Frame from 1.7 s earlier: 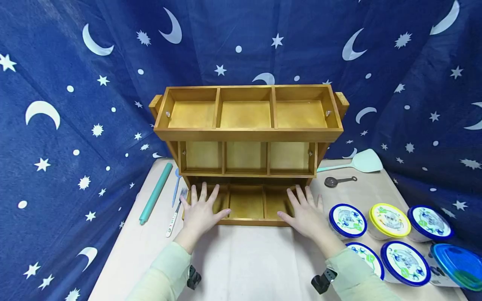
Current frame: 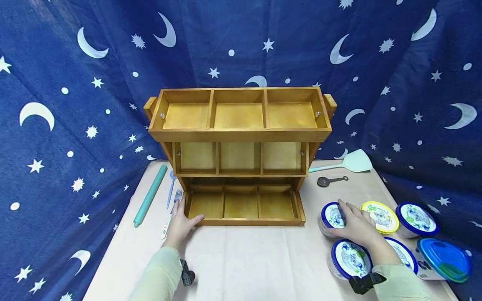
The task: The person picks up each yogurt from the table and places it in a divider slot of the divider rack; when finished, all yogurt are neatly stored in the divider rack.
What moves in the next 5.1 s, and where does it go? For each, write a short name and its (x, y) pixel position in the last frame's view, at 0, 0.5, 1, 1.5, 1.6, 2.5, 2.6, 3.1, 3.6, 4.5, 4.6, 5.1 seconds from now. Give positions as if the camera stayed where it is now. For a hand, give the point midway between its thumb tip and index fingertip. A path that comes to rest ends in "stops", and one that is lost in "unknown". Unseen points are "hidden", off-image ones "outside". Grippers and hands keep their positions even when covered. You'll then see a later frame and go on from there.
blue-lidded yogurt cup: (336, 218) (335, 218) (330, 208) (318, 204) (313, 203) (280, 196) stops
right hand: (340, 216) (340, 218) (335, 206) (324, 202) (319, 201) (285, 196) (285, 196) (283, 198) (296, 200) (333, 220) (336, 225) (335, 237)

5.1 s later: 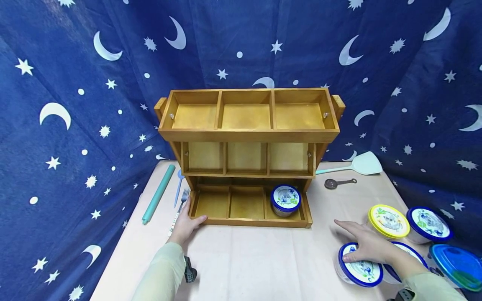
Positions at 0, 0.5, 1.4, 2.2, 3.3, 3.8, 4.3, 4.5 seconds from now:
blue-lidded yogurt cup: (359, 264) (355, 262) (342, 247) (340, 245) (325, 235) (295, 228) (269, 217) (261, 211)
right hand: (343, 240) (340, 243) (331, 227) (339, 240) (327, 237) (298, 230) (270, 218) (263, 213)

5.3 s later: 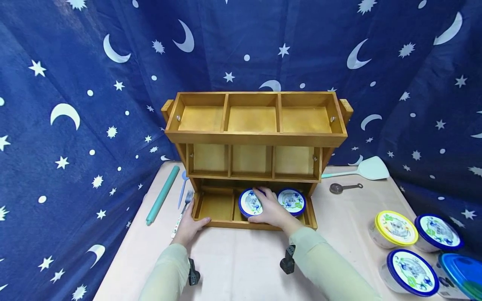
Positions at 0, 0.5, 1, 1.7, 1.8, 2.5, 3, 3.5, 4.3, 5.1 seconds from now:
yellow-lidded yogurt cup: (395, 229) (395, 229) (395, 229) (395, 229) (395, 229) (395, 229) (395, 229) (392, 228) (391, 227) (359, 218)
right hand: (255, 205) (253, 205) (255, 206) (280, 219) (286, 219) (339, 206) (365, 208) (385, 212) (391, 221) (365, 217)

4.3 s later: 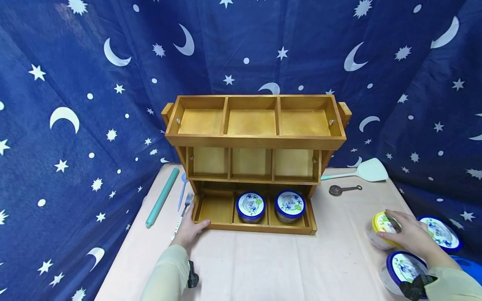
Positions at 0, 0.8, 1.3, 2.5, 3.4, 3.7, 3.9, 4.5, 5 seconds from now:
yellow-lidded yogurt cup: (390, 229) (358, 220) (350, 219) (316, 222) (257, 228) (244, 225) (236, 221) (222, 213) (218, 207)
right hand: (391, 222) (364, 219) (356, 222) (320, 226) (261, 233) (248, 230) (241, 227) (226, 217) (222, 211)

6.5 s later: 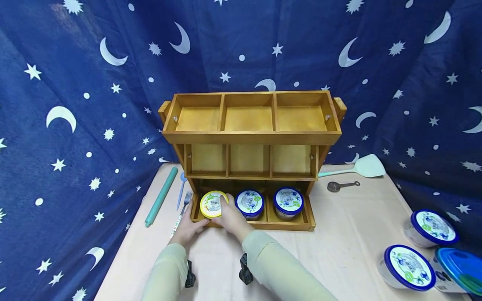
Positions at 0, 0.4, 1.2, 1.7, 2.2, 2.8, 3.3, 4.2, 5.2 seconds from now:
blue-lidded yogurt cup: (408, 268) (408, 268) (408, 268) (408, 268) (408, 268) (408, 268) (408, 268) (408, 267) (369, 244)
right hand: (220, 209) (220, 212) (240, 205) (264, 208) (297, 211) (330, 215) (366, 226) (390, 248) (352, 229)

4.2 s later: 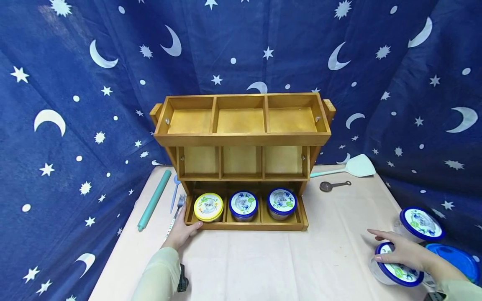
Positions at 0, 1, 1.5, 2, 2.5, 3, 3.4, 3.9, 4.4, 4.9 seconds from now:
blue-lidded yogurt cup: (397, 263) (360, 242) (353, 239) (352, 239) (349, 236) (340, 216) (336, 205) (328, 190) (309, 179) (297, 170)
right hand: (380, 245) (343, 228) (339, 224) (357, 236) (356, 237) (347, 217) (343, 207) (335, 193) (318, 182) (307, 174)

